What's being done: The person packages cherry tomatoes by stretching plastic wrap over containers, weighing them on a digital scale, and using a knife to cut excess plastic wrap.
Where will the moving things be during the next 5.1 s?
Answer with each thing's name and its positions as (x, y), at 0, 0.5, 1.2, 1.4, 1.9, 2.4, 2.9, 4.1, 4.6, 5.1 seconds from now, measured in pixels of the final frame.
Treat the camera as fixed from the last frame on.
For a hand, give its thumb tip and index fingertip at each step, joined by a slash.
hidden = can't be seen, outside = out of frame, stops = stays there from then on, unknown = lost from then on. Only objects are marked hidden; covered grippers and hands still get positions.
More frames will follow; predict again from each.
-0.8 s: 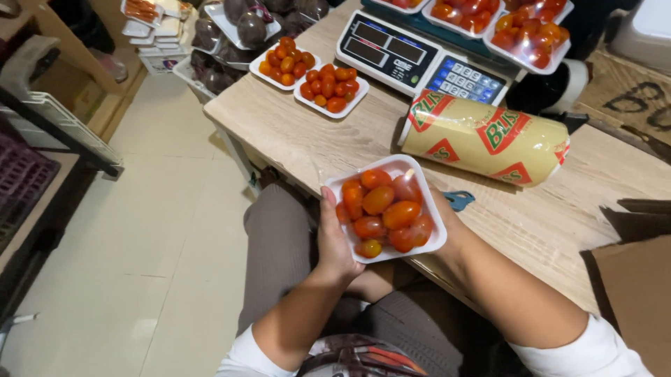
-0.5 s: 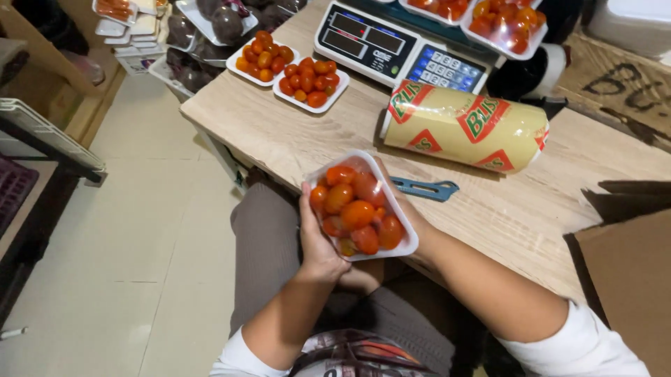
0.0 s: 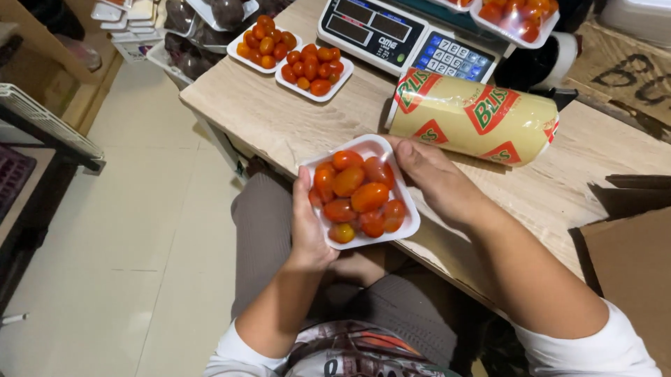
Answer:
plastic-wrapped white tray of cherry tomatoes: (360, 193) (362, 136) (312, 158) (313, 160) (320, 178) (327, 180) (335, 184) (348, 192) (350, 192) (357, 192)
left hand: (301, 160)/(345, 158) (268, 180)/(324, 139) (241, 182)/(301, 142) (245, 165)/(296, 144) (261, 163)/(308, 147) (274, 165)/(314, 149) (285, 163)/(322, 153) (308, 176)/(338, 166) (309, 176)/(342, 165) (309, 176)/(349, 165)
right hand: (399, 143)/(363, 145) (419, 120)/(389, 127) (351, 197)/(345, 174) (349, 205)/(346, 177) (372, 170)/(371, 155) (377, 166)/(377, 165) (414, 133)/(411, 129) (407, 132)/(395, 160) (404, 147)/(391, 161) (408, 131)/(403, 140)

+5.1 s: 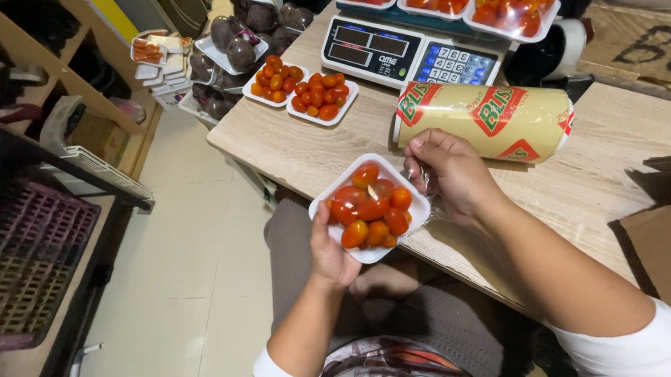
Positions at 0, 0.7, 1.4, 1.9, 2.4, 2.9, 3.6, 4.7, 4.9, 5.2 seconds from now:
plastic-wrapped white tray of cherry tomatoes: (369, 207) (375, 207) (382, 212) (386, 213) (371, 198) (312, 189) (329, 197) (324, 176) (326, 175) (322, 182)
left hand: (321, 198)/(360, 182) (307, 200)/(363, 177) (315, 197)/(367, 178) (331, 204)/(363, 185) (308, 196)/(345, 180) (257, 200)/(291, 174) (289, 218)/(301, 186) (277, 197)/(321, 169) (267, 195)/(319, 167) (296, 216)/(293, 177)
right hand: (412, 143)/(408, 153) (419, 134)/(413, 140) (380, 170)/(380, 177) (389, 178)/(388, 183) (382, 190)/(380, 195) (371, 177)/(368, 172) (383, 178)/(382, 183) (376, 182)/(377, 153) (378, 179)/(383, 151) (385, 190)/(357, 166)

